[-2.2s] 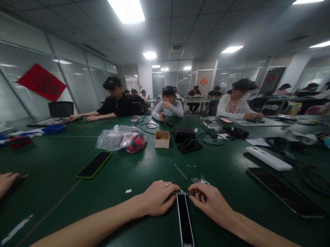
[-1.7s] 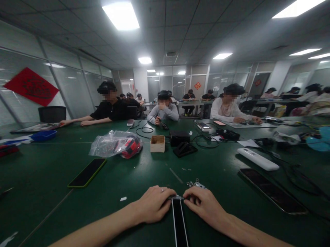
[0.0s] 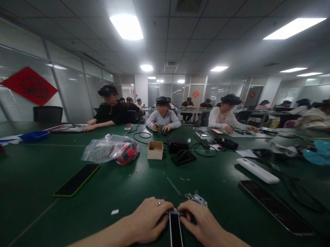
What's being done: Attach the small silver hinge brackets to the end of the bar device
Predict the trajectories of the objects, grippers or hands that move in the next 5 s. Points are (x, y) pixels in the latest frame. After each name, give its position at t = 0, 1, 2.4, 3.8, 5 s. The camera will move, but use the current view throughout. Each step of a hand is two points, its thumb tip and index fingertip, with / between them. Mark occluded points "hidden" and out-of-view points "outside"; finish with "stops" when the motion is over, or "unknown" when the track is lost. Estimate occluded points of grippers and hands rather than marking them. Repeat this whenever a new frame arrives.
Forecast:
black bar device with silver frame: (176, 232) (176, 236) outside stops
right hand: (182, 219)/(177, 215) (183, 219)/(177, 214) (204, 200)/(198, 198) (199, 195)/(199, 197) (188, 214)/(185, 214)

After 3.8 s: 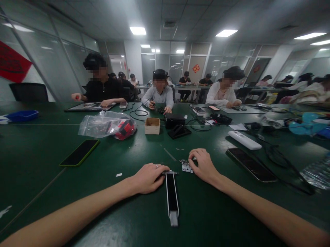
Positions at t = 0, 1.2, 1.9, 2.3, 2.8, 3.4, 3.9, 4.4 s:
right hand: (191, 159)/(190, 161) (180, 173)/(178, 173) (179, 174)/(177, 174) (178, 175)/(176, 173) (177, 176)/(174, 174) (178, 175)/(174, 173) (190, 165)/(187, 164) (192, 165)/(191, 167)

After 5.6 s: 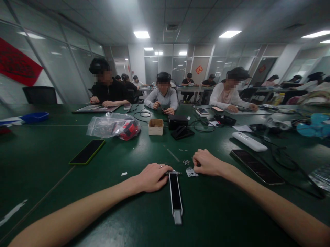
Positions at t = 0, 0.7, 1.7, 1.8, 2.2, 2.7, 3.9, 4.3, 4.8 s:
right hand: (195, 168)/(197, 167) (184, 172)/(180, 174) (184, 175)/(180, 174) (184, 175)/(180, 174) (184, 175)/(180, 173) (182, 175)/(180, 173) (181, 176)/(179, 174) (179, 175)/(177, 173) unknown

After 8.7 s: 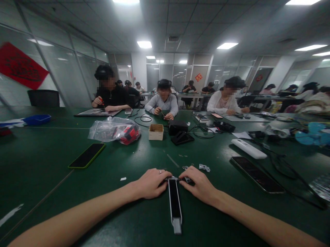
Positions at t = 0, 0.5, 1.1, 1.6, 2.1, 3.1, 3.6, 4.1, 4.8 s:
flat silver hinge bracket with holes: (188, 180) (188, 180) (188, 180) (188, 180) (188, 180) (188, 180) (188, 178) (197, 171) hidden
right hand: (183, 182)/(180, 181) (184, 182)/(183, 180) (183, 182)/(183, 182) (183, 182)/(181, 182) (182, 180)/(179, 181) (182, 177)/(181, 172) (189, 173)/(189, 173) (197, 167)/(200, 169) (193, 181)/(193, 181)

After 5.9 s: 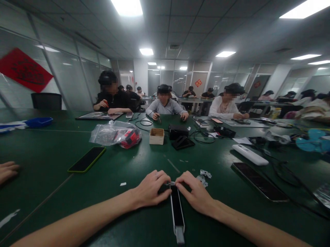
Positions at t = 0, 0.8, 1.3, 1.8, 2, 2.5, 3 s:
left hand: (169, 190)/(169, 185) (173, 195)/(173, 190) (167, 188)/(165, 185) (163, 187)/(162, 184) (164, 187)/(163, 184) (165, 186)/(164, 183) (165, 187)/(166, 183)
right hand: (178, 183)/(177, 187) (176, 190)/(173, 193) (184, 182)/(180, 183) (183, 184)/(180, 186) stops

